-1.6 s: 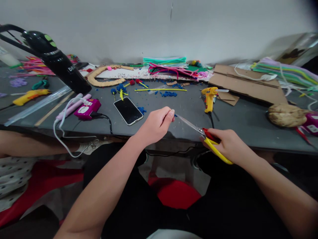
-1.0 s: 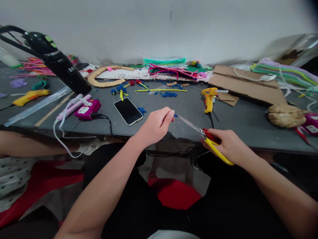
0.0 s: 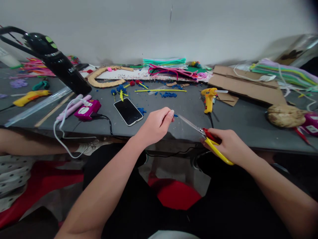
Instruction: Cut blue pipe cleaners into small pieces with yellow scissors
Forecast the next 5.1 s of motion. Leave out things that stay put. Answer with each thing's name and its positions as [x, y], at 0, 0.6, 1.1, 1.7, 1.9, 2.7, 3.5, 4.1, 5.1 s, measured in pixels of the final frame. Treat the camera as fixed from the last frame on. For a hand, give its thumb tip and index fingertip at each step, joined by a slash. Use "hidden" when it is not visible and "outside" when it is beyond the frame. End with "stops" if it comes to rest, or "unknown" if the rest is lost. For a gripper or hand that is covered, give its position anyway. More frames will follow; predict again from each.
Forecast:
scissors with yellow and red handles: [203, 133] [203, 133] [203, 133] [203, 133] [203, 134] [204, 132] [202, 133] [199, 121] [202, 109]
small blue pipe cleaner piece: [175, 116] [175, 116] [175, 116] [176, 116] [176, 116] [142, 111] hidden hidden hidden
left hand: [174, 113]/[172, 123] [175, 111]/[169, 124] [176, 112]/[171, 124] [175, 113]/[171, 124] [175, 113]/[172, 124] [141, 104]/[138, 111] [146, 94]/[143, 99] [161, 97]/[163, 94] [164, 94]/[166, 93]
right hand: [202, 141]/[211, 143] [203, 141]/[210, 143] [204, 141]/[209, 143] [203, 141]/[211, 144] [203, 141]/[211, 144] [209, 139]/[214, 136] [200, 145]/[212, 138] [201, 128]/[210, 128] [201, 120]/[211, 120]

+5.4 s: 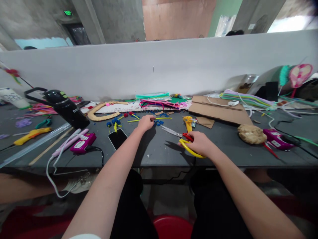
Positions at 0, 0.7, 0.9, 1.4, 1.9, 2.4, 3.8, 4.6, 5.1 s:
scissors with yellow and red handles: [181, 135] [180, 133] [179, 132] [179, 133] [184, 139] [186, 140] stops
small blue pipe cleaner piece: [155, 121] [156, 119] [155, 119] [156, 118] [157, 129] [158, 130] stops
left hand: [153, 123]/[155, 119] [155, 121]/[155, 119] [155, 120]/[154, 119] [157, 118]/[155, 117] [158, 128]/[157, 131] [157, 130]/[157, 134] stops
right hand: [181, 144]/[191, 144] [178, 142]/[185, 140] [177, 141]/[185, 140] [177, 143]/[186, 141] [182, 151]/[192, 146] [185, 151]/[191, 146] [184, 152]/[194, 151] stops

